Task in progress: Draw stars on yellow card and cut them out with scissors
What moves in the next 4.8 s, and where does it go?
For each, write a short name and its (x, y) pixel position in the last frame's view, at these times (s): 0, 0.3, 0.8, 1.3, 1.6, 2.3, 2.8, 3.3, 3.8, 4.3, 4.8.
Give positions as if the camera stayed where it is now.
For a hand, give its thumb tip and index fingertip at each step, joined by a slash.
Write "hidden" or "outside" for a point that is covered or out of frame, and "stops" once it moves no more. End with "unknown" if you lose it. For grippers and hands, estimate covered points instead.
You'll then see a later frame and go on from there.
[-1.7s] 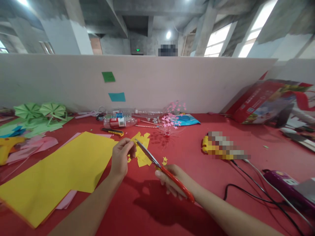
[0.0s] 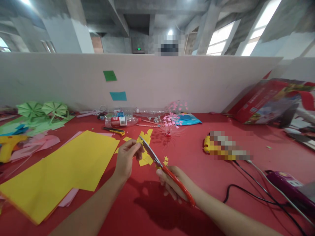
red and yellow scissors: (163, 168) (163, 167) (165, 164) (167, 161) (171, 155) (163, 167) stops
small yellow card star: hidden hidden (139, 143) (159, 170) (162, 162) (138, 138) stops
jagged yellow card scrap: (145, 138) (146, 140) (133, 172) stops
left hand: (140, 144)/(141, 149) (137, 143)/(138, 147) (143, 147)/(142, 153) (158, 168)/(156, 173) (161, 168)/(161, 173) (137, 142)/(138, 146) stops
right hand: (154, 169)/(162, 183) (154, 170)/(163, 182) (155, 167)/(165, 178) (162, 172)/(167, 174) (162, 165)/(166, 170) (153, 174)/(167, 181) (153, 174)/(167, 183) (152, 173)/(165, 183) (152, 173)/(164, 184) (153, 174)/(166, 185) (154, 171)/(163, 184)

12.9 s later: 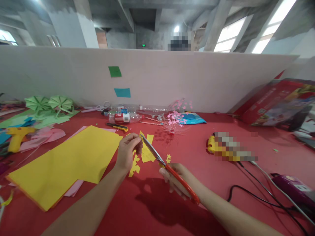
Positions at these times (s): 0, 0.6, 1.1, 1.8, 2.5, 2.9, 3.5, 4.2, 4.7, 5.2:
red and yellow scissors: (166, 166) (166, 166) (167, 166) (169, 157) (174, 144) (179, 142) (179, 144) (152, 154) (149, 157) (151, 158)
small yellow card star: (142, 135) (143, 136) (142, 136) (144, 140) (167, 156) (170, 156) hidden hidden hidden hidden
jagged yellow card scrap: (135, 167) (135, 167) (135, 167) (135, 167) (135, 167) (135, 167) (135, 167) hidden hidden (128, 165)
left hand: (140, 138)/(140, 144) (141, 140)/(140, 147) (141, 140)/(139, 147) (144, 141)/(143, 147) (169, 159)/(169, 163) (168, 158)/(167, 154) (157, 142)/(156, 140) (144, 159)/(148, 156) (142, 160)/(146, 154) (128, 158)/(128, 163)
right hand: (155, 169)/(167, 181) (156, 168)/(167, 181) (155, 169)/(168, 180) (162, 161)/(174, 167) (174, 149)/(179, 154) (176, 145)/(181, 152) (177, 145)/(181, 152) (158, 162)/(156, 155) (156, 165)/(154, 160) (157, 165)/(156, 161)

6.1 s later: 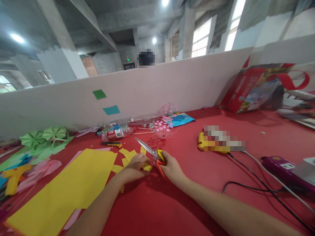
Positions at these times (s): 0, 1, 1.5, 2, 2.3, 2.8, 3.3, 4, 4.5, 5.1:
red and yellow scissors: (156, 157) (152, 168) (159, 159) (171, 154) (165, 157) (163, 163) (161, 165) (163, 161) (160, 169) (159, 176)
yellow card strip with drawn stars: (146, 167) (141, 190) (145, 174) (151, 161) (143, 169) (141, 170) (144, 173) (142, 171) (122, 161) (120, 165)
left hand: (145, 171)/(150, 167) (156, 179)/(158, 176) (141, 161)/(145, 161) (149, 194)/(156, 167) (150, 170)/(151, 179) (148, 172)/(149, 186) (149, 170)/(148, 186) (149, 170)/(148, 182) (130, 155)/(135, 158) (128, 158)/(132, 163)
right hand: (156, 163)/(159, 161) (151, 180)/(156, 171) (158, 168)/(163, 165) (157, 161)/(165, 160) (152, 168)/(162, 165) (157, 173)/(162, 169) (158, 174)/(161, 169) (155, 169)/(161, 166) (153, 178)/(164, 176) (153, 185)/(163, 185)

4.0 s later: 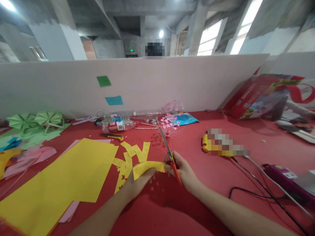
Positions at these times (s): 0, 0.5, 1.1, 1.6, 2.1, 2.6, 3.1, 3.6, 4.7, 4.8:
red and yellow scissors: (172, 159) (167, 167) (165, 175) (165, 175) (166, 175) (166, 175) (166, 174) (167, 166) (165, 170) (166, 170)
yellow card strip with drawn stars: (149, 167) (127, 155) (125, 159) (127, 161) (127, 161) (127, 161) (127, 161) (134, 148) (134, 153) (134, 154)
left hand: (156, 167)/(153, 179) (136, 150)/(140, 153) (134, 153)/(137, 159) (137, 155)/(142, 168) (137, 154)/(141, 170) (137, 154)/(140, 170) (137, 155)/(141, 168) (124, 146)/(123, 140) unknown
right hand: (162, 167)/(169, 164) (159, 175)/(170, 174) (159, 182)/(169, 184) (156, 181)/(169, 188) (158, 180)/(169, 188) (157, 182)/(171, 186) (155, 182)/(171, 185) (156, 173)/(172, 177) (158, 179)/(173, 180) (158, 179)/(173, 180)

